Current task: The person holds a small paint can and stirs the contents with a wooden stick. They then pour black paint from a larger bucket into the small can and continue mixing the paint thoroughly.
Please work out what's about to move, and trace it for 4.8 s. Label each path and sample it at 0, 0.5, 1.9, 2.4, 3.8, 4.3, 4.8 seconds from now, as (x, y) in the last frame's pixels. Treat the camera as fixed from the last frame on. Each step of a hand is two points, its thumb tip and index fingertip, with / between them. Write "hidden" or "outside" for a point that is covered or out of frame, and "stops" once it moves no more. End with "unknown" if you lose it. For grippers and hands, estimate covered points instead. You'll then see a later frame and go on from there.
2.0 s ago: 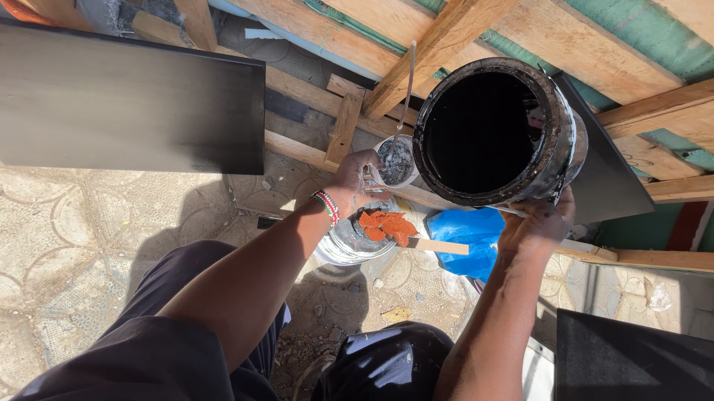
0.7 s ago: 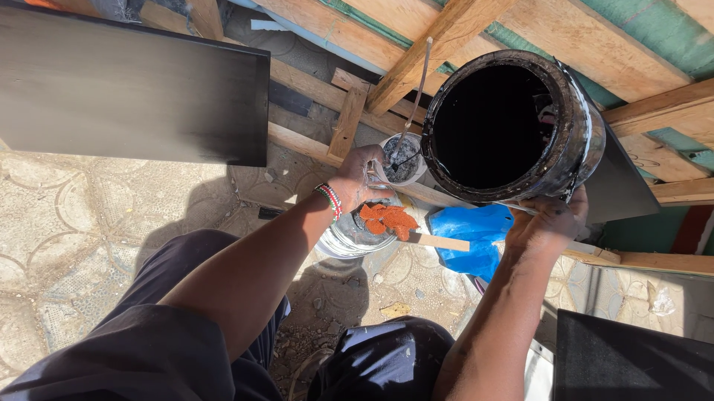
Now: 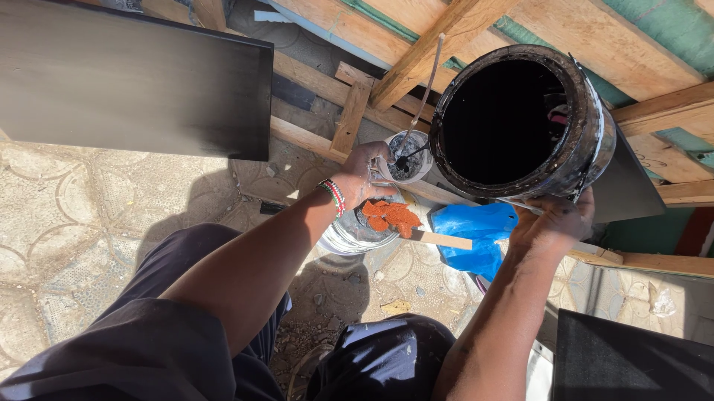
large black paint can: (520, 124) (517, 124) (492, 124) (495, 123) (415, 125) (419, 112) (419, 112)
small white paint can: (408, 156) (407, 157) (382, 120) (394, 117) (349, 100) (374, 126) (337, 90)
thin wooden stirring stick: (426, 96) (425, 97) (406, 60) (409, 54) (352, 32) (393, 60) (334, 24)
round metal lid with orange rag: (369, 214) (369, 214) (369, 214) (369, 214) (369, 214) (369, 206) (402, 177)
left hand: (389, 155)/(389, 160) (389, 157)/(389, 162) (378, 91)/(373, 117) (379, 87)/(386, 118) (333, 84)/(337, 96) (366, 106)/(358, 114) (326, 69)/(319, 84)
right hand: (535, 205)/(583, 172) (535, 205)/(581, 168) (492, 191)/(526, 185) (477, 189)/(479, 177) (442, 163)/(436, 164) (401, 202)/(401, 197) (440, 172)/(439, 171)

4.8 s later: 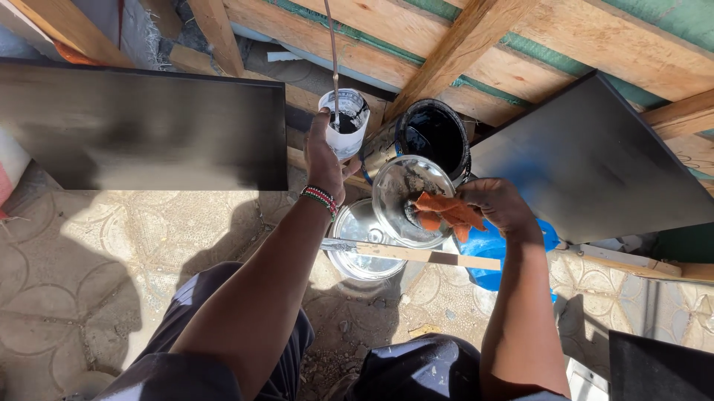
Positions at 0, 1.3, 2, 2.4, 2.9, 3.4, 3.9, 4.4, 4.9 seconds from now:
small white paint can: (343, 123) (397, 170) (400, 165) (404, 169) (439, 205) hidden hidden hidden hidden
thin wooden stirring stick: (335, 61) (446, 121) (425, 186) (447, 182) (603, 279) hidden hidden hidden hidden
round metal lid with orange rag: (414, 202) (457, 135) stops
left hand: (329, 105)/(326, 117) (385, 137)/(396, 156) (384, 140)/(388, 150) (391, 142)/(395, 152) (422, 155)/(435, 166) unknown
right hand: (456, 192)/(455, 190) (415, 136)/(414, 138) (393, 177)/(385, 179) (408, 176)/(398, 177) (541, 213)/(501, 246) unknown

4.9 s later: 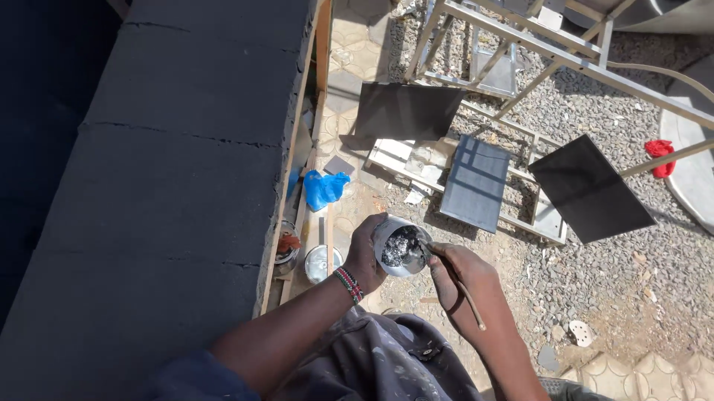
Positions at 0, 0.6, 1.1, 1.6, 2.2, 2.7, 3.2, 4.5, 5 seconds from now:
small white paint can: (402, 247) (405, 280) (424, 299) (431, 314) (423, 316) (425, 316) (424, 313) stops
thin wooden stirring stick: (455, 280) (433, 349) (420, 374) (447, 398) (429, 390) (433, 372) (434, 363) (425, 377) (436, 377)
left hand: (385, 214)/(393, 223) (395, 244)/(406, 251) (418, 264)/(423, 272) (434, 279)/(441, 289) (428, 289)/(436, 299) (427, 285)/(436, 298) (431, 286)/(436, 295) (431, 282)/(440, 291) (436, 280)/(445, 290)
right hand: (431, 258)/(426, 250) (421, 290)/(423, 287) (403, 343)/(400, 357) (431, 362)/(422, 349) (414, 361)/(409, 373) (425, 336)/(418, 334) (432, 344)/(429, 352) (424, 353)/(419, 358) (434, 359)/(432, 375)

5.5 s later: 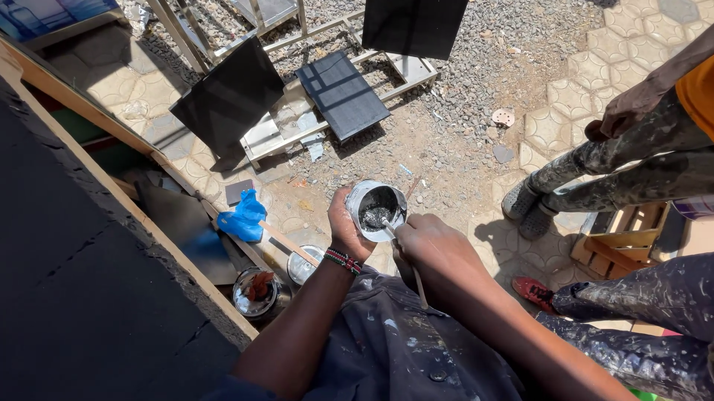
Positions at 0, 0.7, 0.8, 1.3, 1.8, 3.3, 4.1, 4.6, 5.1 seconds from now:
thin wooden stirring stick: (408, 260) (414, 233) (412, 245) (433, 249) (416, 262) (407, 228) (412, 245) (419, 232) (412, 233)
right hand: (396, 258)/(406, 250) (400, 231)/(409, 235) (403, 239)/(409, 251) (395, 239)/(401, 254) (397, 256)/(405, 257) (394, 219)/(389, 215) (382, 233)/(387, 246) (395, 224)/(391, 223) (380, 224)/(377, 245)

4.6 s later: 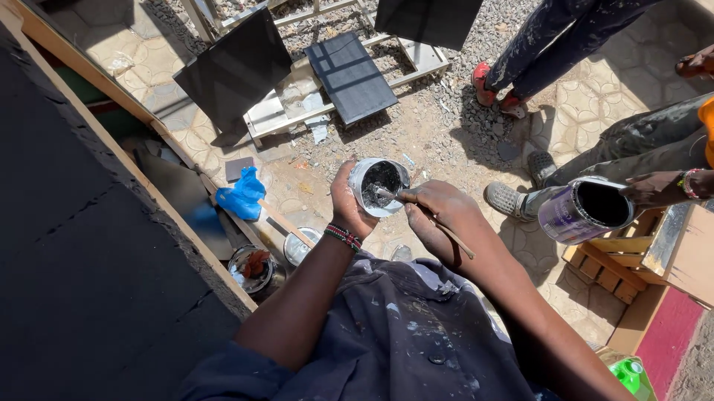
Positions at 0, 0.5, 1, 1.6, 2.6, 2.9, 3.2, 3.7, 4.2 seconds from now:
thin wooden stirring stick: (431, 217) (422, 219) (396, 238) (425, 210) (410, 211) (419, 216) (414, 229) (415, 228) (421, 237)
left hand: (362, 160)/(380, 162) (358, 161)/(372, 162) (360, 162)/(373, 163) (355, 162)/(371, 162) (360, 160)/(373, 160) (357, 155)/(368, 153) (354, 159)/(366, 158) stops
right hand: (407, 208)/(403, 207) (390, 208)/(385, 229) (382, 232)/(389, 242) (406, 195)/(401, 193) (385, 199)/(386, 205) (407, 210)/(411, 210) (389, 222)/(393, 236) (397, 217)/(395, 231) (392, 224)/(392, 234)

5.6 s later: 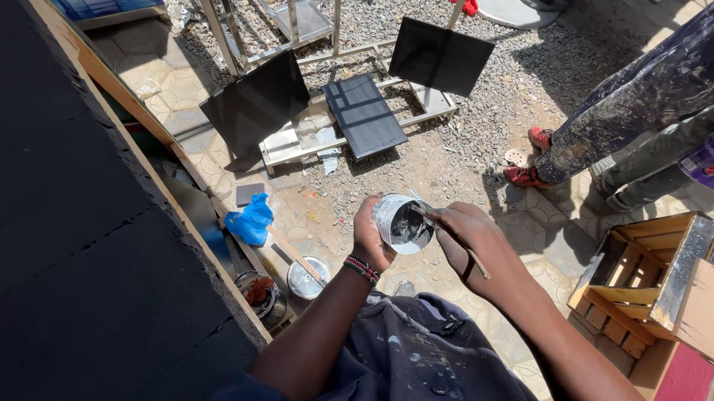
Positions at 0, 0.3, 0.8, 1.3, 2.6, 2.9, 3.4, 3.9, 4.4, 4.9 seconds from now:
thin wooden stirring stick: (455, 236) (438, 263) (433, 275) (448, 267) (430, 278) (426, 272) (433, 236) (445, 246) (452, 238) (442, 251)
left hand: (385, 195)/(396, 197) (384, 202)/(396, 202) (378, 196)/(391, 198) (377, 198)/(391, 198) (370, 191)/(385, 191) (374, 193)/(387, 190) (374, 189)/(384, 191) (381, 195)/(390, 198) (375, 189)/(386, 191) (375, 186)/(385, 187)
right hand: (436, 231)/(430, 234) (421, 256)/(416, 267) (415, 263)/(427, 278) (420, 259)/(411, 259) (416, 251)/(428, 270) (413, 241)/(416, 239) (423, 237)/(421, 238) (437, 243)/(437, 243) (434, 220)/(422, 209) (428, 251)/(428, 246)

